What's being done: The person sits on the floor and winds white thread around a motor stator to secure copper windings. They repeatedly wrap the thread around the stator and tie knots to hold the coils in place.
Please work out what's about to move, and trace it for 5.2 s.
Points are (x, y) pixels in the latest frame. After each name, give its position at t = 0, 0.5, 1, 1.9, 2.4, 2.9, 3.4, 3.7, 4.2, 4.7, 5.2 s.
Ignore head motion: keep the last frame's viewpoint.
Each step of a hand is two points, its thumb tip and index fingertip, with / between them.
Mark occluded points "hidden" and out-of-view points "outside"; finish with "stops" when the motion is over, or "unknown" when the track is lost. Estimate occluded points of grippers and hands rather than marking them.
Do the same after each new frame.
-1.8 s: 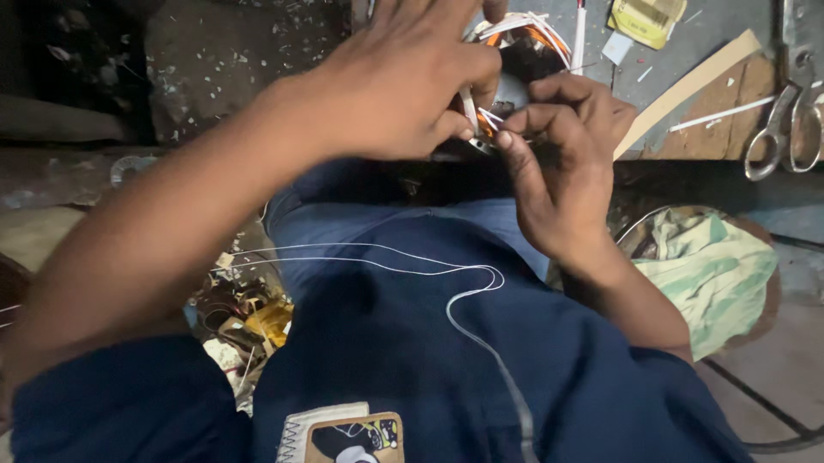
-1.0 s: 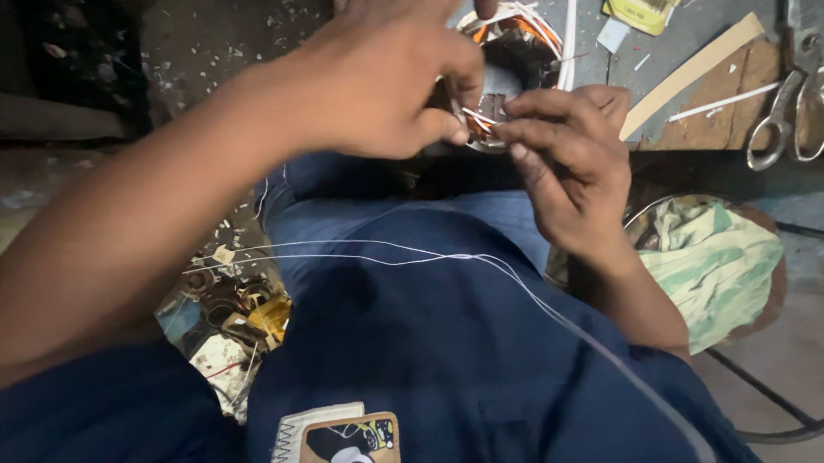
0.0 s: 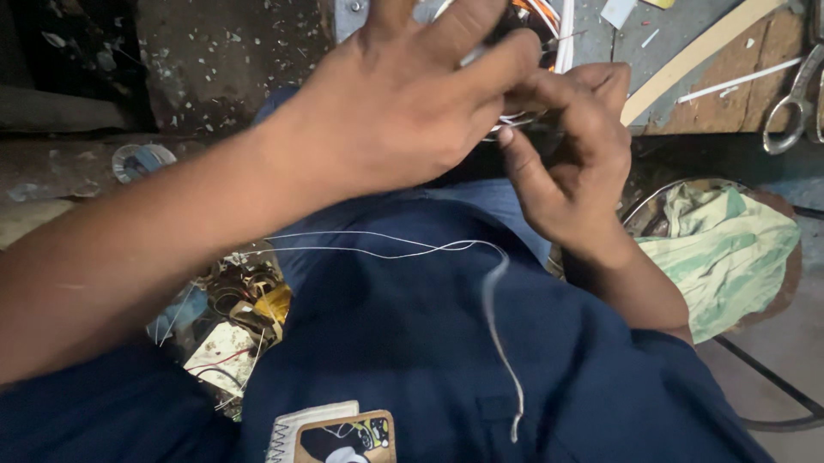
motor stator with copper windings: (505, 57) (499, 69) (494, 71) (484, 77) (483, 70) (504, 71) (512, 73) (518, 77) (514, 83) (520, 85) (521, 84)
left hand: (453, 106)/(463, 79) (448, 100)/(437, 77) (461, 99)/(453, 82) (455, 118)/(451, 92) (451, 118)/(472, 100) (469, 130)/(477, 109) (485, 143)/(493, 113) (484, 134)/(491, 122) (464, 130)/(477, 118) (456, 120)/(463, 102) (479, 137)/(490, 120)
right hand: (506, 124)/(521, 73) (508, 107)/(511, 88) (498, 125)/(503, 116) (483, 126)/(503, 122) (478, 130)/(490, 119) (508, 136)/(526, 109) (522, 129)/(529, 119) (515, 152)/(526, 131) (516, 137)/(524, 126) (522, 147)/(526, 133) (533, 139)/(539, 134)

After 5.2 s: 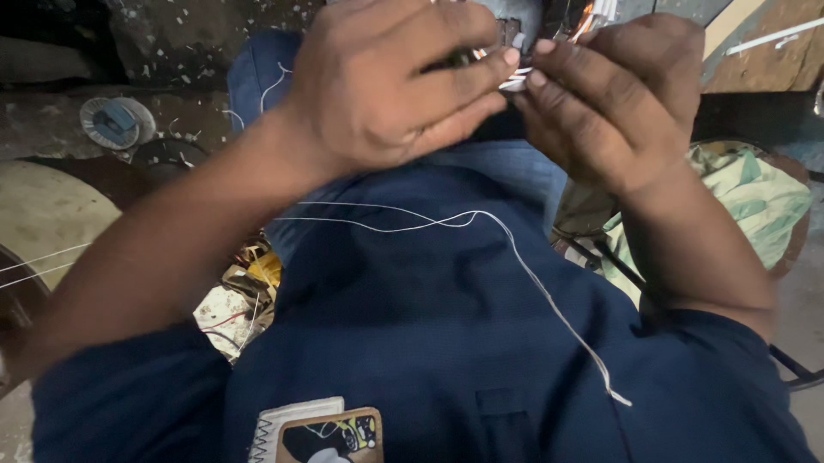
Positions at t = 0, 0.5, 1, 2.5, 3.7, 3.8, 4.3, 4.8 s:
motor stator with copper windings: (530, 18) outside outside (537, 31) (537, 31) (537, 31) (537, 31) (534, 23)
long white thread: (438, 221) (438, 221) (446, 216) (527, 122) (483, 181) (497, 146) (533, 143) (544, 313)
left hand: (475, 89)/(489, 66) (510, 72)/(527, 51) (508, 82)/(524, 51) (481, 223)/(492, 204) unknown
right hand: (539, 92)/(548, 86) (557, 326)/(596, 288) (744, 99)/(764, 97) (515, 195)/(504, 173) (656, 407)/(600, 393) (617, 321)/(568, 302) (565, 239)/(564, 229) (603, 305)/(609, 290)

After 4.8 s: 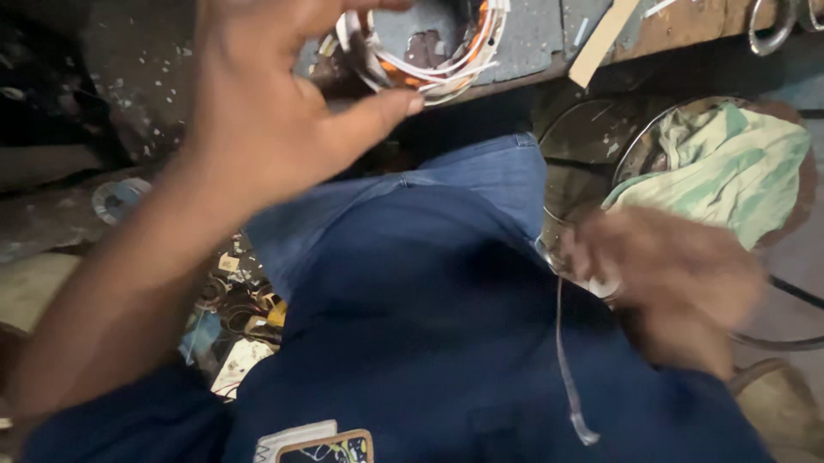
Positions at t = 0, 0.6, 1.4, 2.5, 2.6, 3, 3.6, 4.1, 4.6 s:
long white thread: (559, 309) (561, 147) (525, 136) (463, 112) (472, 116) (456, 166) (491, 172) (505, 151) (487, 164)
left hand: (404, 99)/(383, 27) (386, 116)/(371, 82) (347, 128)/(339, 113) (445, 187)/(435, 175) (446, 203)/(442, 178) (407, 78)/(402, 20) (186, 75)/(188, 41) (411, 30)/(430, 19) (421, 48)/(420, 34)
right hand: (590, 284)/(589, 268) (588, 31)/outside (529, 21)/outside (457, 166)/(447, 144) (469, 184)/(458, 162) (536, 335)/(510, 321) (616, 308)/(571, 308) (561, 232)/(550, 223) (546, 229)/(541, 219)

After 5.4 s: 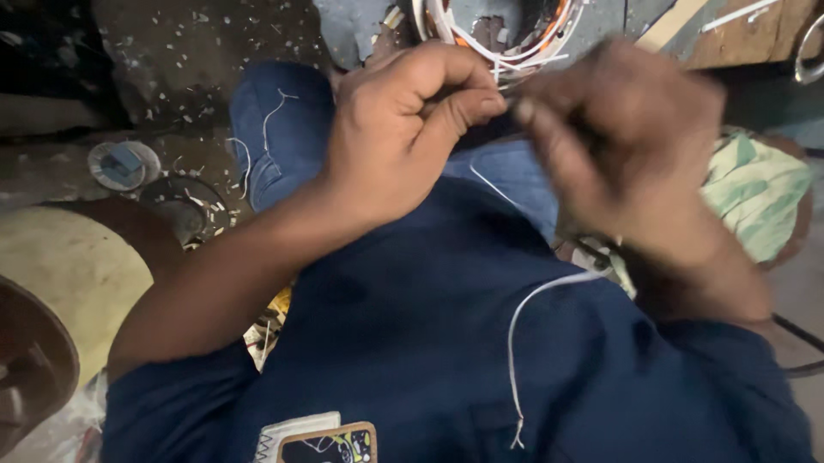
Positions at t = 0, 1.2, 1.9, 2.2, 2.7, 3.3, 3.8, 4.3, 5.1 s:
motor stator with copper windings: (497, 21) (497, 21) (497, 21) (495, 26) (488, 33) (500, 45) (507, 43) (505, 28) (513, 5)
long white thread: (528, 296) (505, 232) (510, 234) (511, 234) (511, 237) (510, 243) (510, 239) (510, 231) (521, 226)
left hand: (492, 103)/(477, 97) (454, 87)/(451, 83) (483, 100)/(472, 100) (484, 102)/(470, 104) (484, 103)/(463, 113) (482, 97)/(481, 95) (490, 80)/(489, 93) (447, 84)/(464, 95) (469, 105)/(469, 99)
right hand: (521, 118)/(527, 99) (591, 71)/(605, 58) (655, 50)/(645, 58) (552, 83)/(579, 58) (545, 74)/(564, 56) (562, 46)/(568, 39) (598, 70)/(606, 70) (595, 71)/(624, 58) (547, 108)/(591, 83)

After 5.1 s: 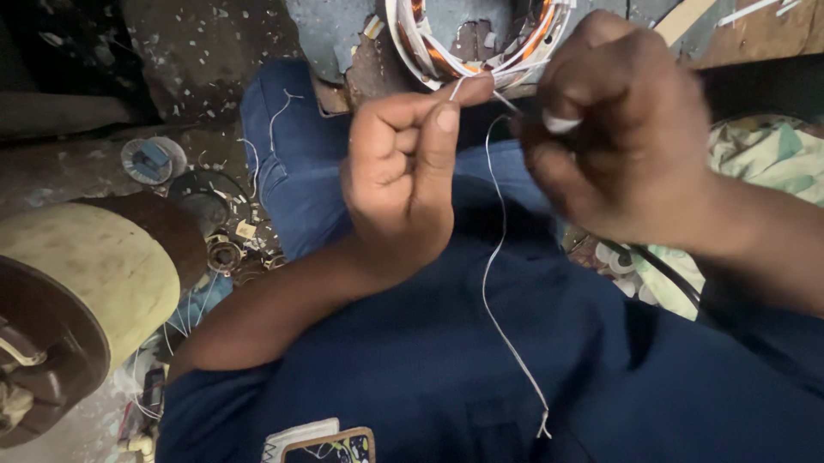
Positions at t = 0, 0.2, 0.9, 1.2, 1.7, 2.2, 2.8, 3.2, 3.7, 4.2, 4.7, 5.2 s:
motor stator with copper windings: (476, 28) (476, 28) (476, 28) (476, 28) (483, 17) (493, 38) (487, 24) (485, 19) (487, 7) (480, 17) (497, 43) (493, 58)
long white thread: (500, 239) (494, 234) (484, 240) (486, 245) (490, 247) (503, 245) (507, 255) (507, 252) (498, 245) (516, 255) (515, 234) (515, 234)
left hand: (446, 118)/(447, 111) (455, 117)/(446, 104) (505, 102)/(427, 88) (506, 109)/(434, 94) (512, 110)/(500, 63) (430, 90)/(443, 88) (529, 99)/(508, 70) (513, 69)/(498, 73) (529, 76)/(512, 50) (480, 89)/(474, 75) (479, 90)/(471, 79) (472, 76)/(476, 65)
right hand: (529, 117)/(567, 97) (505, 127)/(518, 68) (535, 91)/(539, 83) (563, 93)/(535, 82) (553, 91)/(546, 84) (568, 106)/(594, 102) (625, 225)/(581, 212) (595, 213)/(568, 198) (501, 249)/(523, 226) (499, 200)/(533, 177) (550, 93)/(534, 85) (540, 106)/(521, 92)

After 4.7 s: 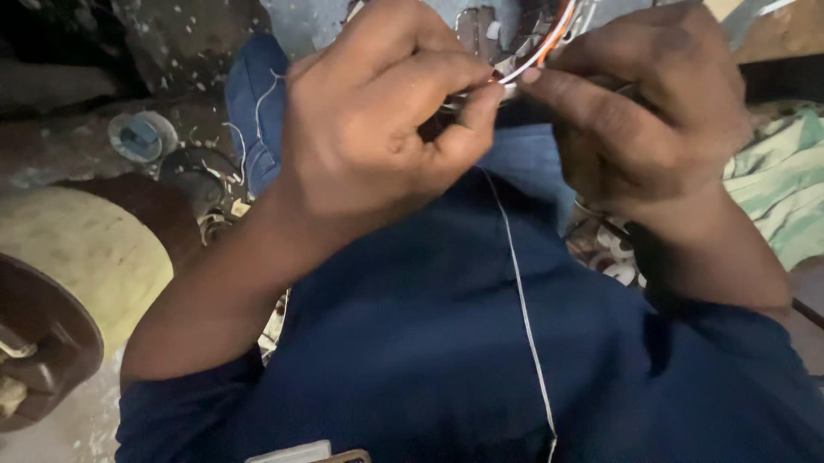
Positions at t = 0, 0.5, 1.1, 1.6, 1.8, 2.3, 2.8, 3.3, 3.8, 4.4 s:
motor stator with copper windings: (502, 26) (497, 45) (487, 55) (488, 53) (495, 52) (478, 8) outside outside outside outside
long white thread: (512, 257) (512, 257) (512, 257) (512, 257) (512, 257) (538, 238) hidden hidden hidden hidden
left hand: (478, 86)/(469, 74) (471, 69)/(475, 58) (452, 129)/(482, 92) (455, 114)/(460, 93) (482, 96)/(490, 73) (502, 98)/(482, 80) (517, 94)/(488, 77) (527, 110)/(496, 88) (497, 117)/(509, 98) (525, 112)/(523, 88)
right hand: (561, 87)/(543, 80) (549, 102)/(528, 88) (548, 102)/(539, 86) (510, 98)/(491, 80) (537, 98)/(544, 84) (600, 369)/(608, 366) outside outside outside outside

